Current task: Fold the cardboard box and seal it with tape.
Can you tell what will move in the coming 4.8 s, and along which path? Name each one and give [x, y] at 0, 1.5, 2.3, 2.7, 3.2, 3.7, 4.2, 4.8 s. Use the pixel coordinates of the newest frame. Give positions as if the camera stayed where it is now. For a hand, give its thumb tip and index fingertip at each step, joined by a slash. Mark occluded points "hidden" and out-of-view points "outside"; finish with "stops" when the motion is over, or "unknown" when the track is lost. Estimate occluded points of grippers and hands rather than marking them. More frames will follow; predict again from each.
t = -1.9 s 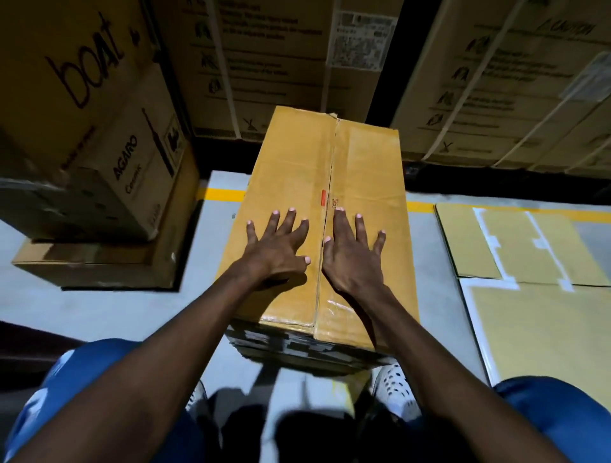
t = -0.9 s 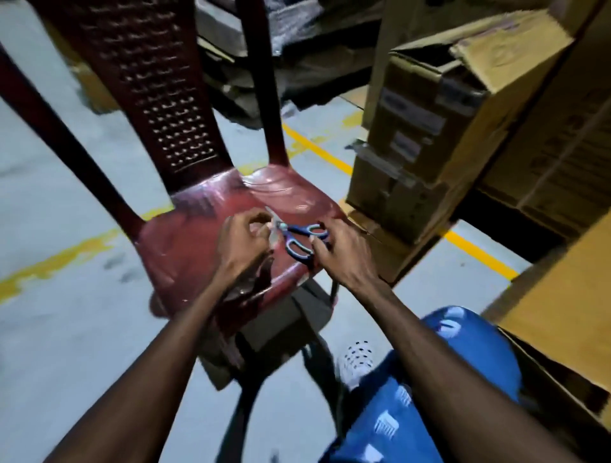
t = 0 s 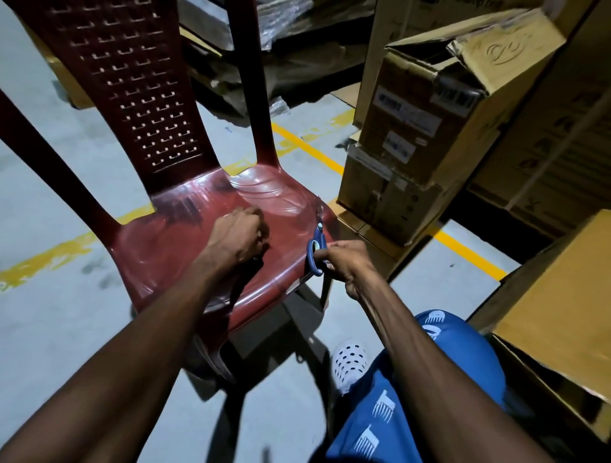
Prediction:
blue-handled scissors: [317, 239] outside outside outside outside outside outside outside
roll of clear tape: [250, 243] outside outside outside outside outside stops
left hand: [263, 240]/[266, 236] outside outside outside outside outside outside outside
right hand: [310, 264]/[317, 258] outside outside outside outside outside outside outside

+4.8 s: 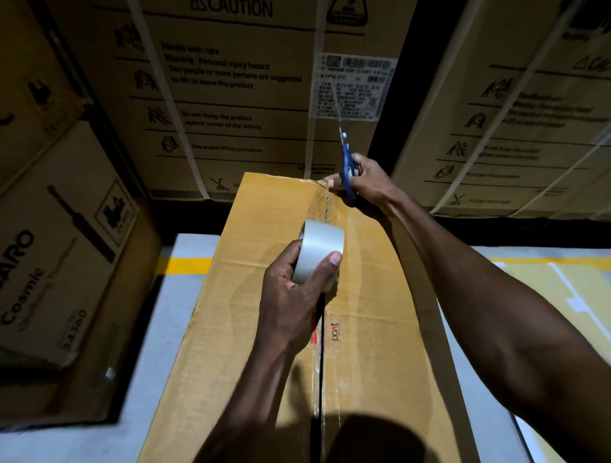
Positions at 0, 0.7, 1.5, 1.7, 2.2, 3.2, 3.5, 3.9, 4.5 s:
blue-handled scissors: [346, 153] [321, 164] [314, 192] [311, 206] [307, 230] [330, 273] [317, 284] [316, 317] [305, 367]
roll of clear tape: [319, 254] [316, 295] [331, 326] [338, 330] [334, 372] [340, 451] outside outside outside
left hand: [338, 253]/[333, 248] [336, 267]/[330, 280] [359, 287]/[353, 309] [377, 298]/[354, 324] [371, 337]/[358, 355] [392, 431]/[368, 422] outside outside outside
right hand: [329, 186]/[338, 170] [316, 189]/[332, 178] [307, 236]/[322, 213] [317, 236]/[332, 219] [326, 264]/[336, 241] [324, 323]/[341, 302] [330, 322]/[348, 299] [316, 364]/[331, 344] [304, 437]/[321, 388]

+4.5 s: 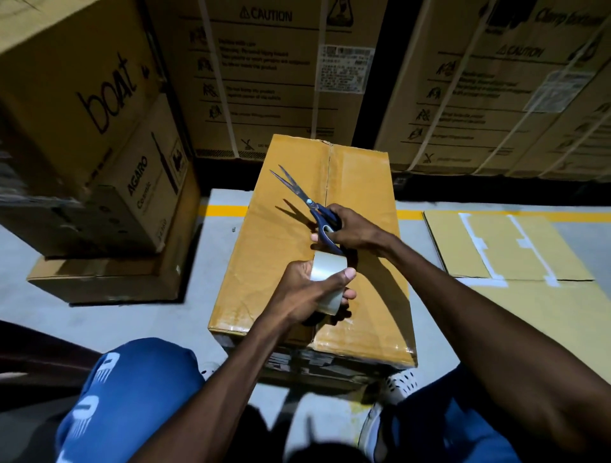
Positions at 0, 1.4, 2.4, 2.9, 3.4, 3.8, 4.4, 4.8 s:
blue-handled scissors: [313, 208] [317, 256] [320, 237] [372, 322] [418, 399] [382, 384] [362, 419] [317, 312]
roll of clear tape: [328, 282] [316, 367] [319, 365] [311, 389] [315, 391] [312, 396] [281, 433] [275, 412]
left hand: [352, 271]/[346, 275] [334, 346]/[335, 353] [322, 337]/[295, 334] [320, 343]/[302, 341] [318, 370]/[322, 370] [314, 374]/[319, 373] [298, 404]/[301, 404] [286, 382]/[288, 385]
right hand: [313, 238]/[321, 224] [306, 290]/[322, 271] [312, 266]/[330, 235] [361, 327]/[356, 329] [419, 416]/[398, 396] [385, 399]/[368, 383] [371, 449]/[361, 431] [329, 344]/[324, 310]

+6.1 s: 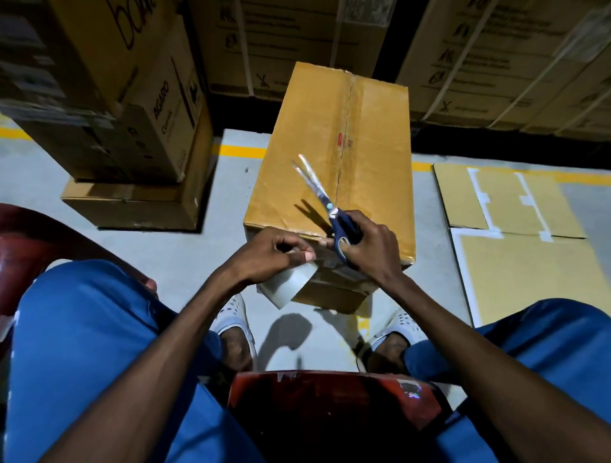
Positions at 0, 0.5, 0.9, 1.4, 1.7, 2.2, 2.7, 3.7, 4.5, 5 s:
blue-handled scissors: [332, 210] [349, 209] [384, 211] [449, 231] [460, 249] [487, 266] [483, 277] [438, 256] [430, 254] [415, 247]
roll of clear tape: [288, 281] [297, 267] [320, 269] [257, 280] [242, 264] [199, 233] [211, 225] [221, 220] [230, 220] [232, 220]
left hand: [312, 254]/[314, 257] [321, 240]/[326, 242] [336, 251]/[313, 202] [290, 271]/[275, 256] [266, 266]/[240, 258] [228, 232]/[179, 228] [240, 229]/[214, 206] [242, 228]/[244, 203] [255, 226]/[255, 201] [255, 228]/[257, 201]
right hand: [334, 237]/[340, 216] [319, 247]/[336, 225] [344, 245]/[362, 228] [400, 248]/[423, 240] [414, 256]/[439, 253] [442, 267]/[465, 261] [437, 272]/[462, 275] [409, 262]/[418, 265] [406, 262]/[419, 259] [412, 256]/[416, 239]

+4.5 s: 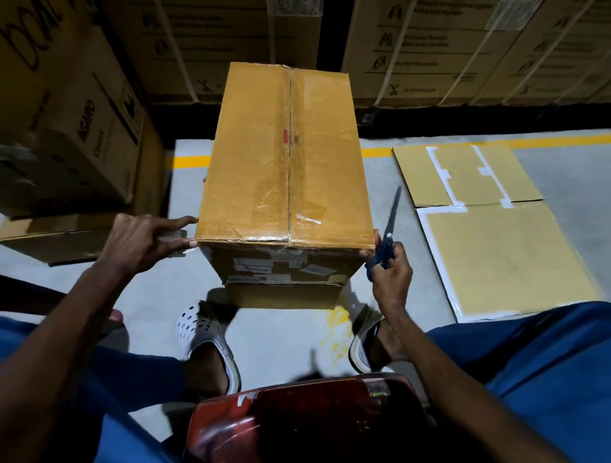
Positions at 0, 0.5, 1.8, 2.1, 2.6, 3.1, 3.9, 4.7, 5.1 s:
tan cardboard box: [286, 186] [286, 186] [286, 186] [292, 182] [319, 166] [315, 169] stops
blue-handled scissors: [386, 243] [368, 240] [264, 250] [258, 260] [325, 238] [297, 273] [259, 283] [277, 240] [257, 261]
roll of clear tape: [170, 242] [172, 242] [179, 243] [186, 245] [224, 246] [214, 257] [214, 266] [174, 263] [168, 269]
left hand: [196, 245]/[198, 217] [197, 246]/[199, 217] [203, 239]/[205, 214] [211, 244]/[211, 213] [243, 242]/[245, 229] [241, 230]/[237, 233] [243, 242]/[238, 249] [198, 236]/[196, 238] [192, 240]/[188, 244]
right hand: [364, 255]/[375, 250] [366, 249]/[367, 232] [289, 254]/[268, 223] [278, 262]/[262, 226] [335, 244]/[318, 217] [278, 266]/[277, 302] [238, 276]/[244, 310] [285, 240]/[274, 228] [276, 242]/[267, 231]

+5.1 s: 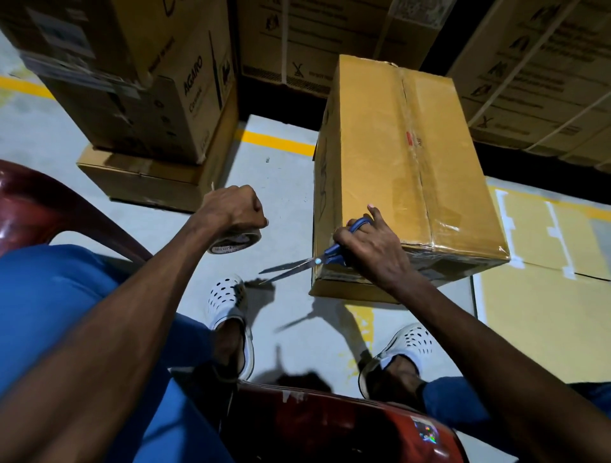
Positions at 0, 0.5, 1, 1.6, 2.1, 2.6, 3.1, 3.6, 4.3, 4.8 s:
tan cardboard box: [403, 181] [403, 181] [403, 181] [408, 190] [387, 195] [351, 236] [334, 251] [337, 224] stops
blue-handled scissors: [323, 259] [315, 271] [435, 195] [488, 178] [462, 191] [432, 244] [410, 223] [380, 138] [382, 106] [388, 93]
roll of clear tape: [235, 240] [234, 234] [292, 194] [312, 146] [296, 150] [236, 212] [221, 203] [325, 126] [337, 138] [327, 134]
left hand: [266, 218]/[259, 220] [265, 211]/[259, 213] [308, 182]/[303, 170] [345, 158]/[310, 127] [332, 155]/[295, 128] [280, 225]/[241, 188] [270, 208]/[236, 176] [343, 122]/[339, 110] [356, 139]/[353, 136] [361, 123]/[341, 113]
right hand: [345, 245]/[343, 231] [339, 248]/[330, 245] [408, 219]/[431, 209] [469, 176]/[484, 188] [442, 200]/[456, 206] [413, 261]/[431, 267] [402, 240]/[427, 235] [364, 152]/[383, 143] [350, 141]/[366, 123] [359, 120]/[372, 110]

